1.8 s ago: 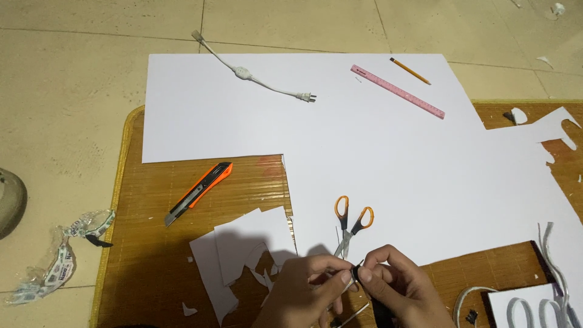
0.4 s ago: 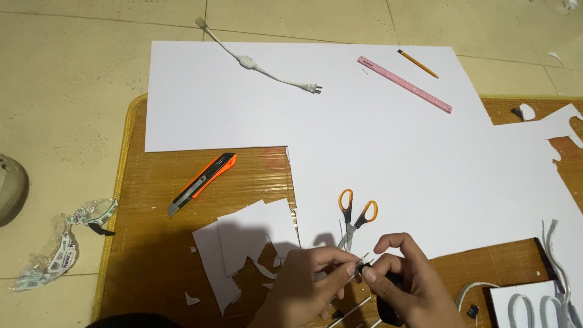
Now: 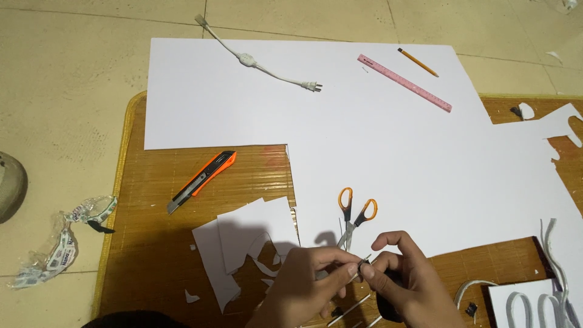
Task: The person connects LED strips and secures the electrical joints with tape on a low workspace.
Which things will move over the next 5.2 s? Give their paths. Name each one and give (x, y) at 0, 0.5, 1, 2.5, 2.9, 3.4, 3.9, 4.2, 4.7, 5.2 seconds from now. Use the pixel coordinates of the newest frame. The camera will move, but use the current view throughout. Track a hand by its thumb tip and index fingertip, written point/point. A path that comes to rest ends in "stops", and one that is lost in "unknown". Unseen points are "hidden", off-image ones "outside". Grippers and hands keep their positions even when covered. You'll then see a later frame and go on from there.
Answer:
black electrical tape roll: (389, 303) (391, 304) (388, 308) (365, 296) (370, 304) (371, 297) (370, 293) (379, 273) (386, 278) (384, 280)
white LED strip with foam cutout: (322, 274) (322, 276) (323, 275) (327, 296) (272, 281) (268, 284) (265, 289) (275, 278) (283, 273) (277, 279)
left hand: (356, 271)/(357, 272) (357, 273)/(358, 274) (362, 279)/(359, 278) (347, 269)/(353, 277) (358, 286)/(352, 261) (365, 311)/(348, 276) (365, 313)/(351, 283) (376, 300)/(359, 283) (372, 310)/(377, 303) (365, 302)/(365, 301)
right hand: (369, 270)/(374, 246) (368, 270)/(372, 246) (367, 270)/(365, 269) (357, 307)/(342, 295) (375, 286)/(353, 290) (379, 279)/(359, 292) (377, 273)/(356, 287) (389, 254)/(369, 266) (393, 255)/(380, 275) (390, 259)/(375, 277)

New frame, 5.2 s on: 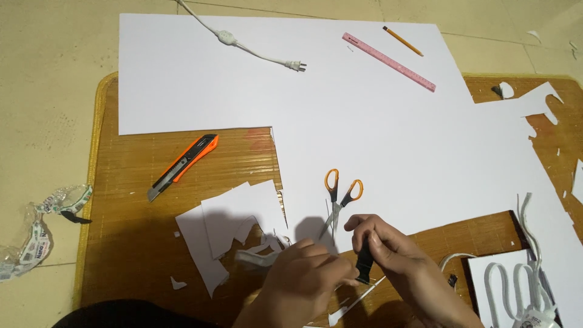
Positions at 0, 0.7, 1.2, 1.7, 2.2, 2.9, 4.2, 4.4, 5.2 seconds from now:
black electrical tape roll: (365, 256) (350, 272) (349, 275) (350, 276) (353, 268) (392, 301) outside outside outside
white LED strip with foam cutout: (259, 260) (228, 287) (228, 289) (225, 294) (226, 297) outside outside hidden hidden
left hand: (347, 279)/(347, 277) (339, 291)/(330, 295) (344, 294)/(330, 302) (343, 302)/(329, 305) (345, 302)/(331, 302) (343, 283)/(344, 285) outside unknown
right hand: (372, 235)/(357, 253) (352, 253)/(340, 276) (350, 258)/(339, 278) (354, 261)/(344, 286) (360, 264)/(350, 290) (363, 295)/(374, 267) outside outside outside

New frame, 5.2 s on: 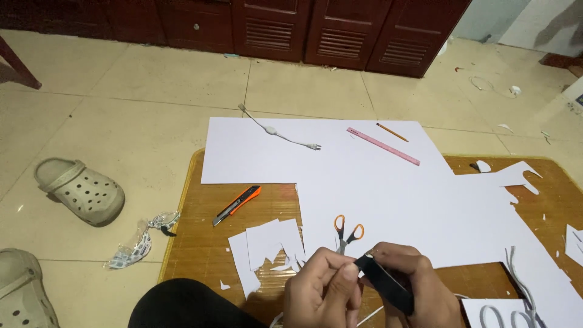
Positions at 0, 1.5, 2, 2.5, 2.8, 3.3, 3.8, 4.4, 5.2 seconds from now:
black electrical tape roll: (390, 286) (419, 307) (426, 303) (405, 322) (397, 322) (392, 318) (402, 310) (413, 309) (424, 313)
white LED strip with foam cutout: (278, 320) (288, 318) (290, 321) (239, 325) (239, 327) outside outside (290, 322) (298, 318)
left hand: (353, 265)/(358, 277) (382, 280)/(386, 280) (399, 306)/(388, 286) outside/(376, 288) outside outside/(391, 322) outside outside/(382, 322) (390, 294)/(397, 289)
right hand: (379, 281)/(386, 259) (422, 266)/(402, 272) (391, 310)/(410, 271) outside/(390, 297) outside/(380, 303) outside/(381, 291) outside/(394, 302) (409, 326)/outside (443, 322)/(417, 290)

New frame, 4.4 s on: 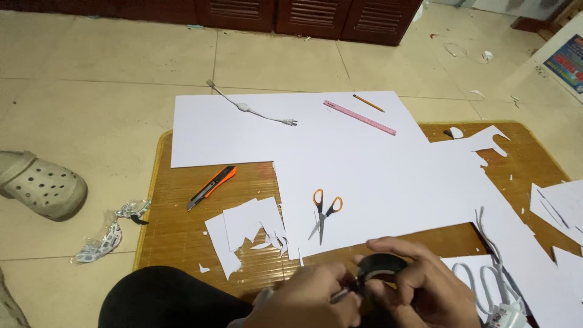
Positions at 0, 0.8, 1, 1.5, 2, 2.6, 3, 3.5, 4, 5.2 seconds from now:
black electrical tape roll: (382, 277) (395, 278) (392, 275) (401, 276) (392, 272) (364, 256) (363, 256) (365, 255) (363, 259) (361, 250)
white LED strip with foam cutout: (260, 302) (268, 297) (264, 297) (266, 299) (264, 304) outside outside outside (259, 326) (264, 323)
left hand: (348, 302)/(354, 292) (359, 265)/(367, 259) (355, 264)/(368, 261) (355, 264)/(370, 264) (364, 262)/(369, 263) (341, 246)/(346, 249) (344, 247)/(349, 248) (346, 249)/(350, 245) (341, 252)/(347, 253) (343, 243)/(349, 247)
right hand: (378, 294)/(402, 303) (413, 285)/(388, 257) (406, 294)/(396, 267) (411, 287)/(403, 268) (395, 286)/(394, 266) (375, 272)/(360, 275) (370, 271)/(364, 293) (371, 272)/(367, 296) (367, 282)/(352, 281) (362, 268)/(357, 281)

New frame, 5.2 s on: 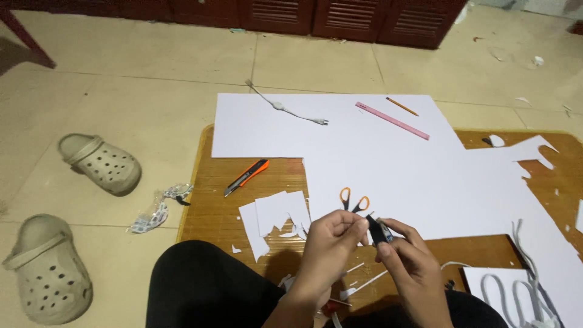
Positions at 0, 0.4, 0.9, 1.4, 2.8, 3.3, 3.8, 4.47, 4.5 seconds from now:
black electrical tape roll: (380, 234) (370, 234) (369, 248) (376, 256) (373, 258) (368, 260) (372, 251) (376, 245) (375, 244)
white LED strip with foam cutout: (290, 285) (276, 278) (273, 274) (320, 293) (270, 259) (272, 264) (260, 276) (270, 278) (270, 278)
left hand: (363, 224)/(369, 228) (351, 230)/(358, 228) (349, 237)/(348, 238) (348, 247)/(348, 249) (356, 281)/(347, 280) (360, 286)/(357, 283) (363, 280)/(357, 289) (361, 280)/(358, 286) (360, 276)/(358, 283)
right hand: (380, 249)/(374, 262) (374, 253)/(364, 251) (367, 267)/(360, 254) (366, 279)/(367, 254) (372, 288)/(372, 251) (377, 297)/(360, 257) (372, 263)/(368, 259) stops

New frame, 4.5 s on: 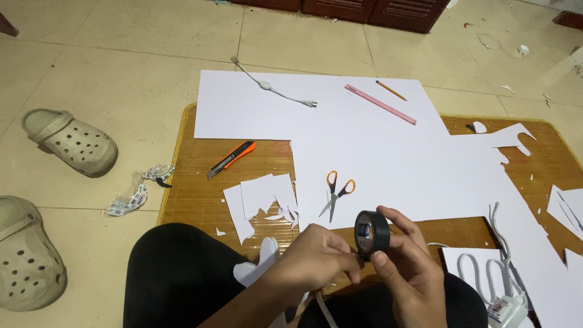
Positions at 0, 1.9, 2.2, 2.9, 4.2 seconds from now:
black electrical tape roll: (372, 234) hidden hidden (362, 246) (351, 245)
white LED strip with foam cutout: (260, 267) (277, 252) (280, 250) (264, 256) (247, 283)
left hand: (355, 266)/(352, 274) (374, 251)/(379, 246) (369, 241)/(377, 237) (350, 224)/(354, 224) (345, 264)/(342, 267)

